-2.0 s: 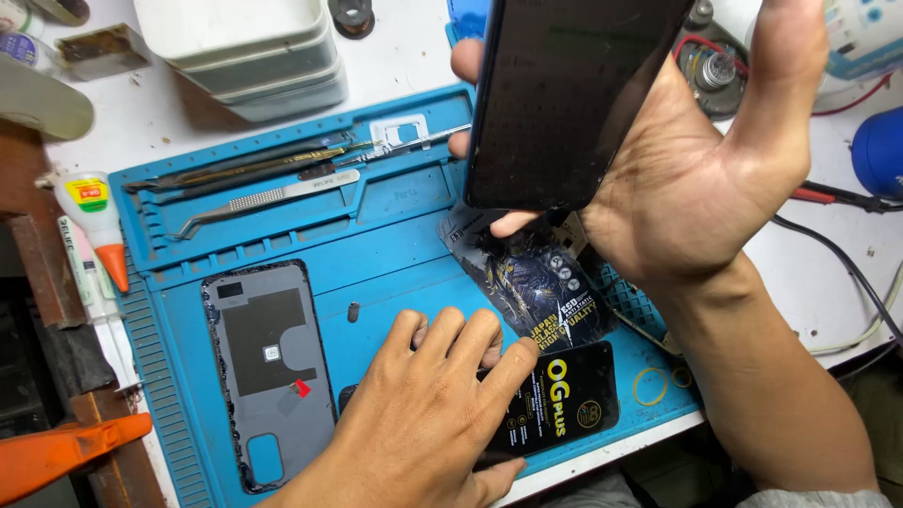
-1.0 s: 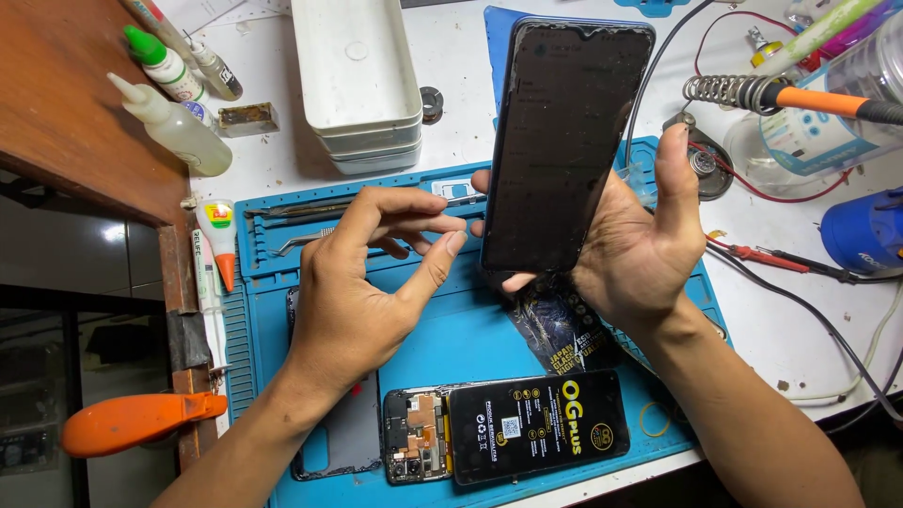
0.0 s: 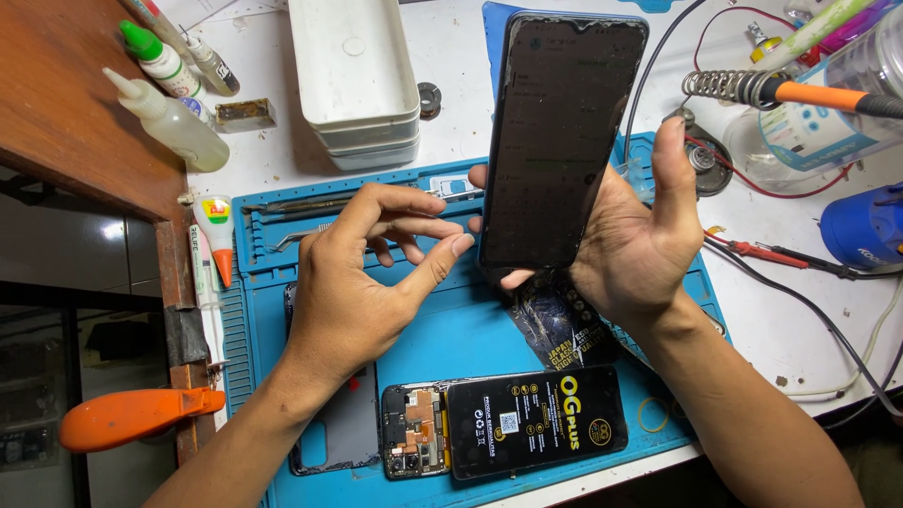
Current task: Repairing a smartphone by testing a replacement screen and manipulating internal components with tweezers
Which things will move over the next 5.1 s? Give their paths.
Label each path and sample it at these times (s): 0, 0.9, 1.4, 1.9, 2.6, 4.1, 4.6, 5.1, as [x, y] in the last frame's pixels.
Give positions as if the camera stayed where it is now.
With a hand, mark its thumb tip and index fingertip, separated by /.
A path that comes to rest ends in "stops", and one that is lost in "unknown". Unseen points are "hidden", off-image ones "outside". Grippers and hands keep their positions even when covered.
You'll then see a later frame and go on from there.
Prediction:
blue smartphone with dark screen: [556, 141] [540, 153] [539, 162] [546, 170] [546, 183] [527, 179] [513, 182] [519, 182]
left hand: [465, 241]/[437, 211] [421, 215]/[437, 198] [442, 227]/[434, 204] [446, 227]/[438, 211] [444, 228]/[436, 213] [439, 226]/[430, 204] [459, 256]/[447, 207] [463, 270]/[452, 210]
right hand: [674, 128]/[490, 147] [660, 150]/[483, 153] [659, 153]/[484, 157] [674, 152]/[491, 158] [667, 172]/[495, 176] [644, 164]/[473, 165] [624, 165]/[455, 161] [633, 165]/[459, 172]

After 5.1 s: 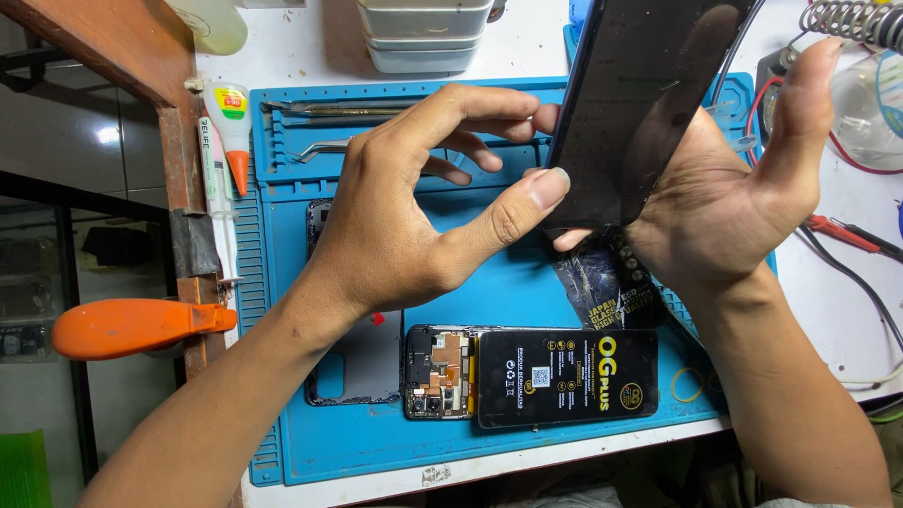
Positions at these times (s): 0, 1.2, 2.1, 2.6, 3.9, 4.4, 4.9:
blue smartphone with dark screen: [642, 85] [657, 70] [635, 78] stops
right hand: [826, 68]/[557, 67] [833, 52]/[555, 71] [831, 69]/[565, 50] [817, 74]/[560, 60] [825, 70]/[561, 56] [825, 73]/[559, 58] [829, 76]/[567, 57]

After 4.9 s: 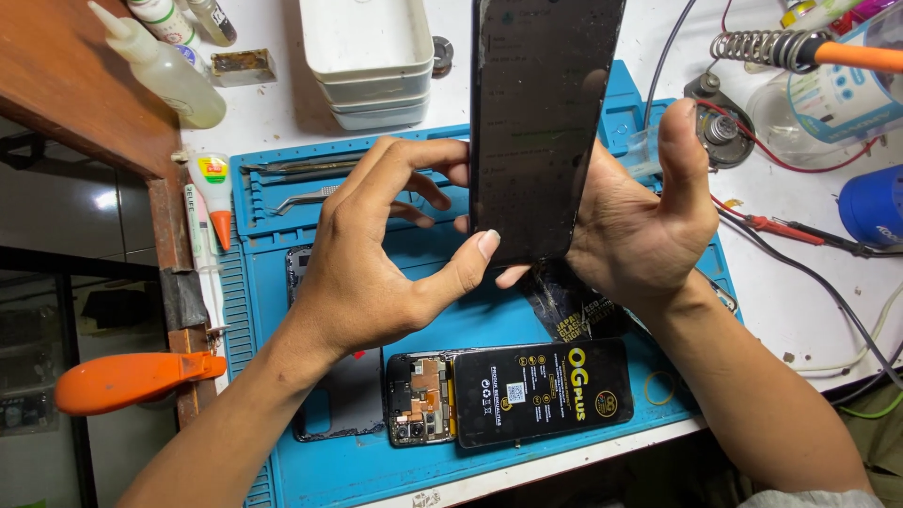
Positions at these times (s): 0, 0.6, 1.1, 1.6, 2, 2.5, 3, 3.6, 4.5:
blue smartphone with dark screen: [538, 124] [568, 113] [589, 103] [580, 116] [557, 123] [530, 131] [525, 172] [525, 175] [518, 179]
left hand: [488, 237]/[471, 160] [522, 285]/[462, 182] [564, 429]/[560, 305] [504, 389]/[508, 328] [488, 359]/[495, 306] [452, 266]/[463, 276] [374, 360]/[448, 377] [372, 392]/[445, 368] [344, 392]/[455, 371]
right hand: [685, 114]/[491, 111] [732, 89]/[518, 83] [759, 80]/[556, 52] [740, 95]/[548, 70] [693, 98]/[543, 59] [632, 81]/[520, 144] [615, 88]/[521, 127] [623, 101]/[585, 89] [578, 465]/[563, 298]

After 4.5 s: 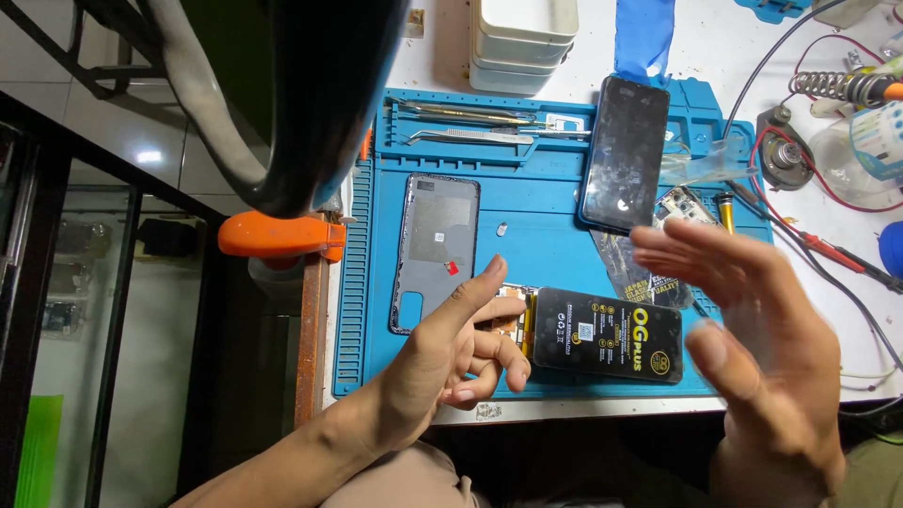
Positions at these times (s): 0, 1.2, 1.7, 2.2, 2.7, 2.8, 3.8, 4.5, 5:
left hand: [497, 263]/[540, 307] [498, 342]/[500, 309] [501, 345]/[501, 308] [502, 337]/[492, 314] [498, 369]/[492, 312] [497, 365]/[492, 313] [498, 367]/[502, 319] stops
right hand: [699, 334]/[681, 228] [544, 431]/[540, 409] [544, 427]/[541, 406] [546, 410]/[544, 380] [544, 409]/[537, 378] stops

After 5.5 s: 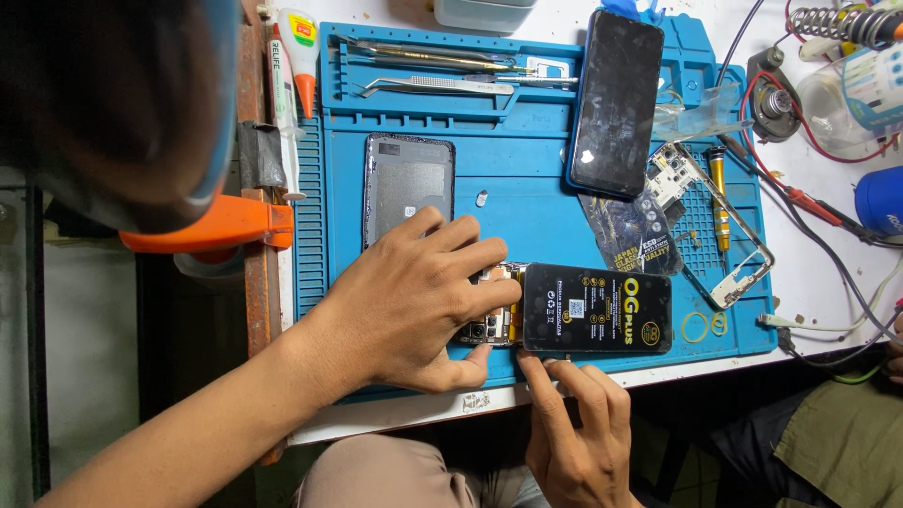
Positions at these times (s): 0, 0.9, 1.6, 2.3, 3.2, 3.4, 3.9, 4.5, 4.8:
blue smartphone with dark screen: [615, 104] [615, 104] [615, 104] [615, 104] [621, 106] [621, 106] [626, 105] [647, 82] [664, 71]
left hand: [490, 352]/[486, 300] [491, 353]/[489, 298] [494, 353]/[518, 272] [536, 254]/[534, 193] [627, 14]/[628, 34] [659, 13]/[658, 64] outside/[596, 66] outside/[596, 60] outside/[619, 36]
right hand: [540, 394]/[527, 358] [542, 393]/[528, 359] [539, 386]/[533, 362] [865, 215]/[822, 156] [695, 56]/[690, 38] [700, 51]/[690, 35] [741, 29]/[666, 66] [764, 50]/[690, 14] [814, 35]/[677, 12]

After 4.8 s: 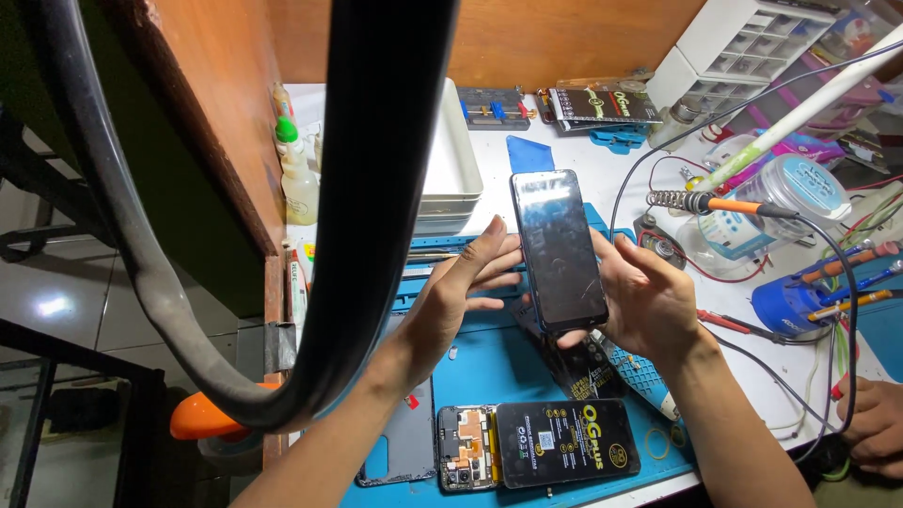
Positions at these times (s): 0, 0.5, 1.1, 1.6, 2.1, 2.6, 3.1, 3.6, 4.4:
left hand: [500, 221]/[519, 235] [510, 302]/[507, 245] [548, 340]/[525, 251] [536, 331]/[520, 248] [528, 326]/[518, 248] [533, 326]/[521, 250] [528, 320]/[518, 254] [537, 318]/[517, 254] [534, 330]/[519, 255]
right hand: [620, 236]/[550, 220] [614, 282]/[549, 221] [601, 324]/[554, 236] [572, 321]/[548, 227] [570, 308]/[546, 230] [554, 330]/[546, 234] [575, 320]/[550, 237] [569, 312]/[548, 235] [573, 307]/[543, 235]

